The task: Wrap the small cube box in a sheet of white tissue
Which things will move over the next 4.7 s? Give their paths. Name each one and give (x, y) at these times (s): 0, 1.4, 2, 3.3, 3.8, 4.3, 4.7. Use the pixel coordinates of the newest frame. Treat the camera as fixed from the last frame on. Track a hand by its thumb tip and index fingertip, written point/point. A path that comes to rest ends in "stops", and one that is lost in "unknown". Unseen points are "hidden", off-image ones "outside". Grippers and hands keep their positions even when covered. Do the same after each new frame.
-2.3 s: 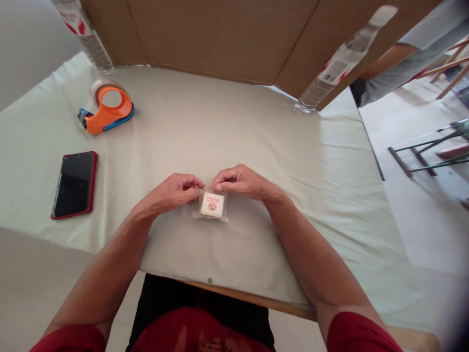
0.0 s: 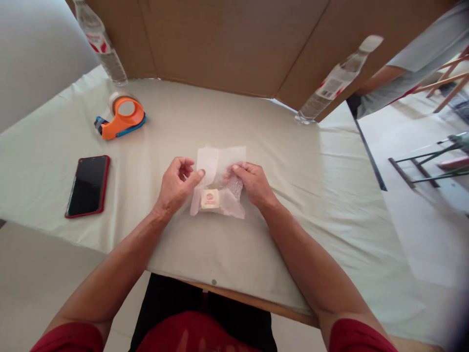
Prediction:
small cream cube box with red logo: (210, 199) (211, 200) (283, 203) (285, 200) (235, 196) (211, 196) (209, 198)
sheet of white tissue: (219, 182) (210, 202) (215, 194) (211, 196) stops
left hand: (204, 173)/(195, 166) (189, 187)/(200, 174) (218, 220)/(219, 180) (218, 243)/(215, 217) (222, 254)/(219, 227) (211, 243)/(208, 236) (206, 242)/(205, 238)
right hand: (229, 166)/(227, 173) (221, 212)/(217, 196) (284, 205)/(298, 186) (262, 210)/(268, 183) (231, 208)/(232, 181) (218, 207)/(210, 183) (215, 210)/(212, 182)

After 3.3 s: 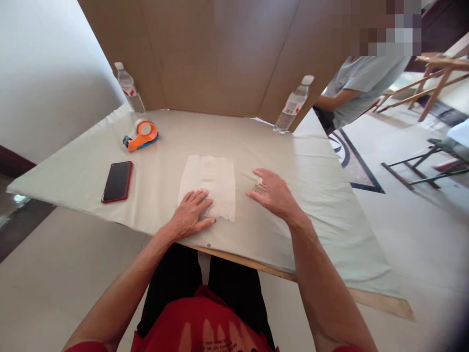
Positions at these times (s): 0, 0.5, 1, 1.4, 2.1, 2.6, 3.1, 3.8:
small cream cube box with red logo: (261, 183) (223, 179) (209, 186) (207, 188) (210, 189) (211, 189) (212, 188) (210, 183)
sheet of white tissue: (209, 187) (209, 187) (209, 187) (209, 187) (209, 187) (209, 187) (209, 187) (208, 174)
left hand: (214, 220)/(212, 203) (218, 227)/(216, 210) (208, 217)/(206, 215) (205, 216)/(204, 216) (195, 212)/(196, 202) (194, 220)/(202, 203) (203, 212)/(208, 208) (206, 191)/(206, 192)
right hand: (247, 192)/(249, 173) (221, 188)/(221, 170) (215, 195)/(208, 178) (212, 197)/(210, 177) (215, 197)/(210, 180) (216, 198)/(212, 179) (216, 198)/(212, 180) (219, 187)/(218, 187)

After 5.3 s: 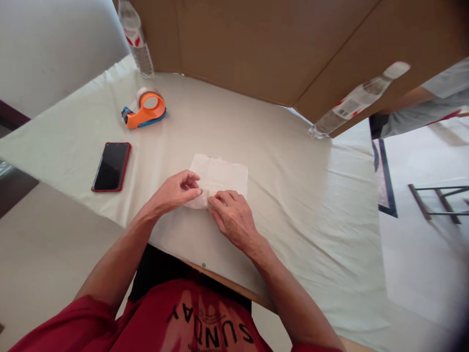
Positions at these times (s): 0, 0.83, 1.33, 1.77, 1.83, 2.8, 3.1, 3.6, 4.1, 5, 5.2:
small cream cube box with red logo: (208, 198) (204, 199) (205, 200) (208, 199) (208, 199) (220, 200) (221, 199) (224, 202) (224, 203) (220, 201) (221, 200)
sheet of white tissue: (218, 183) (217, 182) (221, 180) (223, 180) (223, 180) (229, 186) (229, 184) (229, 184) (227, 183) (222, 179) (221, 184)
left hand: (202, 190)/(200, 182) (191, 192)/(185, 186) (203, 190)/(195, 193) (206, 189)/(200, 187) (206, 189)/(200, 188) (206, 199)/(216, 202) (214, 199)/(220, 197) (215, 203)/(222, 197) (217, 202)/(222, 203) (218, 198)/(219, 194) (217, 200)/(220, 193)
right hand: (213, 207)/(208, 205) (207, 206)/(207, 201) (205, 204)/(207, 201) (206, 206)/(207, 195) (206, 206)/(207, 191) (248, 204)/(254, 196) (236, 201)/(249, 187) (233, 197)/(247, 181) (230, 192)/(239, 179) (221, 210)/(219, 182) (233, 202)/(231, 181)

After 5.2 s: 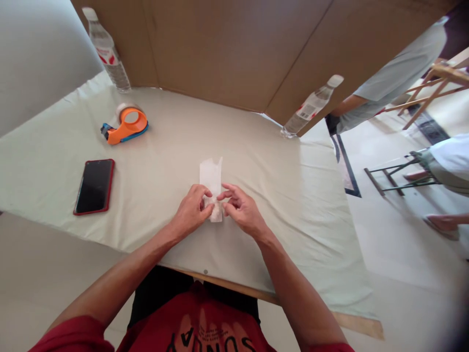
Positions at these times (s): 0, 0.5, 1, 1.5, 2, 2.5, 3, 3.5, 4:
sheet of white tissue: (211, 189) (212, 191) (212, 191) (211, 190) (214, 192) (213, 204) (209, 210) (209, 201) (206, 196)
left hand: (209, 205)/(211, 197) (211, 205)/(214, 190) (211, 204)/(218, 199) (212, 204)/(220, 199) (209, 203)/(209, 195) (207, 202)/(209, 193) (196, 221)/(208, 205) (210, 199)/(202, 200) (203, 192)/(200, 183)
right hand: (225, 204)/(220, 185) (218, 188)/(210, 184) (219, 176)/(221, 171) (211, 171)/(216, 174) (215, 176)/(217, 179) (217, 203)/(215, 205) (219, 217)/(210, 217) (213, 195)/(210, 197) (209, 187)/(210, 191)

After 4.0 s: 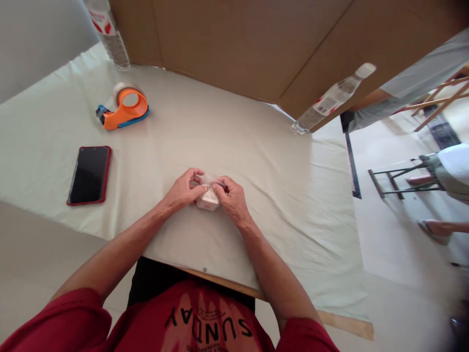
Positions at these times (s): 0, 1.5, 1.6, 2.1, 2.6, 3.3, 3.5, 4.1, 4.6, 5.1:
small cream cube box with red logo: (209, 198) (208, 195) (208, 195) (208, 194) (208, 193) (206, 193) (206, 193) (207, 192) (209, 188) (210, 188)
left hand: (207, 189)/(203, 178) (209, 193)/(209, 173) (209, 192)/(208, 174) (209, 190)/(208, 170) (210, 189)/(207, 169) (209, 187)/(208, 171) (209, 187)/(208, 170) (209, 187)/(208, 169) (196, 174)/(194, 164) (205, 187)/(203, 179)
right hand: (213, 184)/(213, 188) (213, 185)/(212, 185) (213, 184)/(211, 186) (207, 192)/(207, 185) (209, 190)/(206, 183) (208, 188)/(206, 183) (209, 187)/(206, 181) (211, 188)/(214, 174) (229, 179)/(227, 169) (224, 175)/(222, 170)

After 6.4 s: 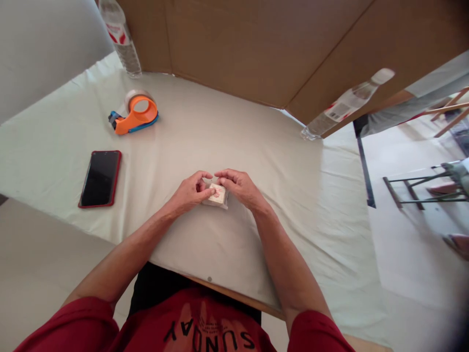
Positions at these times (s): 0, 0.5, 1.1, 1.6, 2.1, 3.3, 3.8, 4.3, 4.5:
left hand: (215, 191)/(212, 180) (213, 190)/(213, 181) (214, 191)/(216, 178) (213, 191)/(216, 179) (215, 191)/(217, 179) (215, 191)/(218, 180) (202, 183)/(202, 167) (203, 187)/(206, 171) (205, 189)/(207, 172)
right hand: (221, 180)/(213, 178) (216, 190)/(213, 179) (216, 191)/(212, 181) (216, 190)/(215, 182) (217, 191)/(219, 177) (218, 191)/(216, 181) (229, 187)/(230, 174) (228, 187)/(228, 175) (227, 188)/(226, 176)

